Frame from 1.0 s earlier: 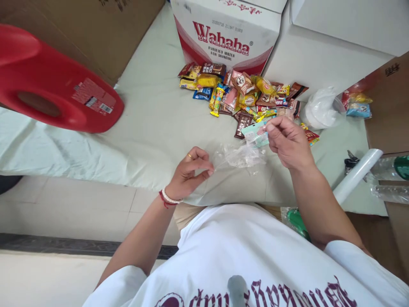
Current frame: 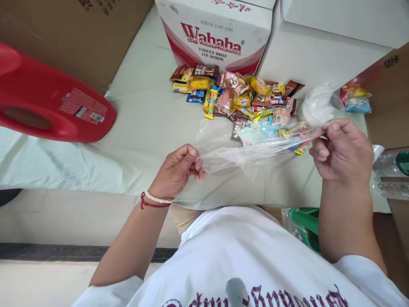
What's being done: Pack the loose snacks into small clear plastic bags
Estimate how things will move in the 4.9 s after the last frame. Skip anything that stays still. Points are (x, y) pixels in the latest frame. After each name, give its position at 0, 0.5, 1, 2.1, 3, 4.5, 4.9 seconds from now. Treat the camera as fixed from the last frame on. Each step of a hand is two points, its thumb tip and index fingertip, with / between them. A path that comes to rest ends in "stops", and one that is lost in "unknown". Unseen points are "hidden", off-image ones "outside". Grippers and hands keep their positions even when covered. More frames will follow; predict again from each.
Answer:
clear plastic bag: (256, 152) (225, 146) (229, 156) (233, 168) (229, 173) (216, 166) (217, 164)
yellow wrapped cake: (258, 85) (258, 85) (258, 85) (258, 85) (251, 105) (222, 175) (222, 175)
left hand: (200, 150)/(194, 161) (213, 140)/(210, 149) (223, 150)/(212, 147) (207, 169)/(214, 165) (205, 195)/(209, 165) (188, 176)/(189, 178) (198, 162)/(178, 145)
right hand: (326, 124)/(326, 129) (234, 149)/(243, 139) (241, 155)/(246, 142) (263, 180)/(263, 170) (257, 106)/(255, 101) (248, 171)/(250, 175) (220, 147)/(218, 133)

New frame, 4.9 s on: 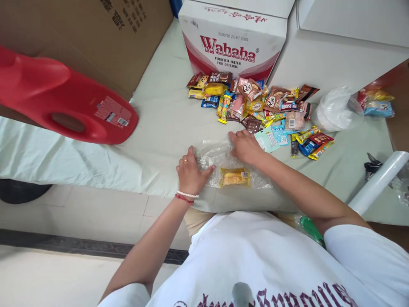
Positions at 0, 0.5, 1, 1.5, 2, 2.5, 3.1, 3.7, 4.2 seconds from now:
clear plastic bag: (230, 166) (224, 176) (243, 175) (237, 168) (381, 132) hidden hidden (363, 116) (363, 116)
yellow wrapped cake: (235, 177) (230, 175) (239, 175) (237, 165) (381, 132) hidden hidden (365, 116) (365, 116)
clear plastic bag: hidden hidden hidden hidden hidden hidden (347, 103) (253, 169) (246, 177)
clear plastic bag: hidden hidden hidden hidden hidden hidden hidden (226, 155) (217, 149)
left hand: (211, 164)/(193, 147) (199, 169)/(200, 167) (238, 177)/(243, 174) (243, 180)/(240, 159) (234, 171)/(231, 162) (210, 187)/(210, 185) (206, 189)/(206, 185) (231, 158)/(227, 155) (249, 171)/(247, 171)
right hand: (233, 150)/(231, 136) (240, 187)/(229, 187) (254, 175)/(252, 163) (243, 169)/(241, 169) (380, 140)/(386, 141) unknown

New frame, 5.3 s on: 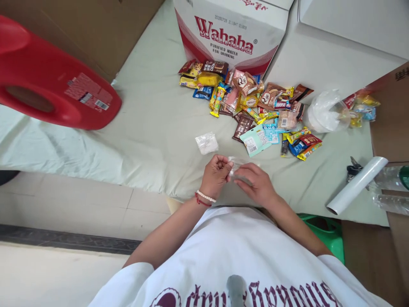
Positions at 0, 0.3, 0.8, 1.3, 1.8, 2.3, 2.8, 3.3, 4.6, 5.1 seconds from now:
clear plastic bag: (233, 169) (234, 167) (250, 168) (227, 168) (246, 184) (244, 179) (240, 168) (240, 180) (245, 178) (234, 170)
left hand: (235, 161)/(227, 163) (236, 167)/(227, 162) (217, 169)/(207, 167) (219, 170)/(212, 165) (231, 174)/(227, 177) (228, 170)/(225, 171) (229, 168)/(227, 170) (225, 171)/(223, 174) (202, 152)/(199, 160) (223, 167)/(216, 169)
right hand: (241, 177)/(239, 174) (239, 173)/(237, 173) (275, 158)/(278, 157) (236, 170)/(232, 172) (246, 168)/(247, 169) (266, 162)/(268, 161) (272, 150)/(274, 148) (226, 149)/(230, 152) (289, 155)/(291, 158) (272, 147)/(263, 145)

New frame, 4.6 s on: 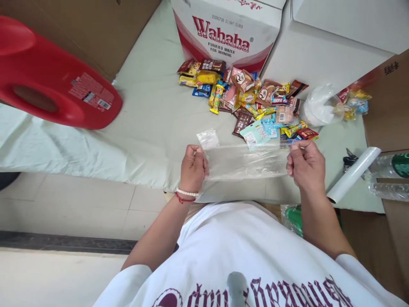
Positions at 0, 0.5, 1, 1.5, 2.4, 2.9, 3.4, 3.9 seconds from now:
clear plastic bag: (248, 162) (237, 158) (244, 165) (249, 169) (245, 166) stops
brown Q snack packet: (242, 78) (242, 78) (242, 78) (242, 78) (243, 78) (265, 90) (248, 173) (243, 167)
left hand: (205, 145)/(202, 153) (225, 160)/(218, 163) (205, 175)/(200, 179) (235, 173)/(239, 162) (229, 187)/(223, 159) (230, 187)/(221, 159) (229, 187)/(220, 158) (222, 186)/(217, 158)
right hand: (288, 145)/(289, 148) (271, 138)/(262, 138) (267, 150)/(263, 139) (253, 182)/(253, 162) (248, 82)/(255, 76) (264, 84)/(261, 90) (248, 179)/(246, 160) (247, 172)/(241, 158)

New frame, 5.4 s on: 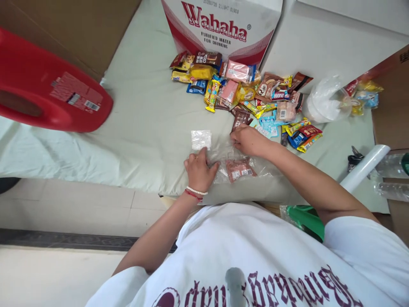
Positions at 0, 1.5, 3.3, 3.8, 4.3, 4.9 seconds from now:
clear plastic bag: (236, 162) (240, 163) (348, 93) stops
clear plastic bag: (201, 139) (201, 139) (201, 139) (209, 144) (220, 149) (231, 153)
brown Q snack packet: (241, 170) (239, 164) (348, 93) stops
left hand: (217, 162)/(207, 149) (236, 168)/(234, 153) (188, 144)/(185, 142) (206, 149)/(210, 149) (209, 154)/(206, 159) (224, 154)/(220, 158)
right hand: (236, 145)/(234, 145) (236, 177)/(235, 159) unknown

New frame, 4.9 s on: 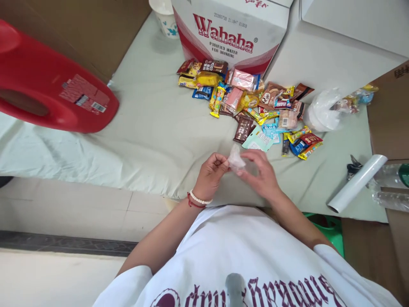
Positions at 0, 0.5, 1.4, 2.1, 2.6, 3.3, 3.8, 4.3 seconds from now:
clear plastic bag: (236, 159) (237, 170) (239, 177) (234, 174) (232, 173) (240, 175) (233, 178) (240, 177)
left hand: (230, 161)/(225, 164) (230, 165)/(222, 167) (246, 165)/(239, 165) (237, 167)/(237, 162) (235, 161)/(231, 163) (221, 162)/(215, 163) (228, 157)/(223, 163) (227, 156)/(231, 164)
right hand: (245, 165)/(245, 160) (261, 166)/(262, 163) (249, 163)/(249, 162) (243, 161)/(244, 162) (236, 166)/(237, 164) (254, 156)/(258, 157) (242, 175)/(244, 158) (273, 148)/(256, 143)

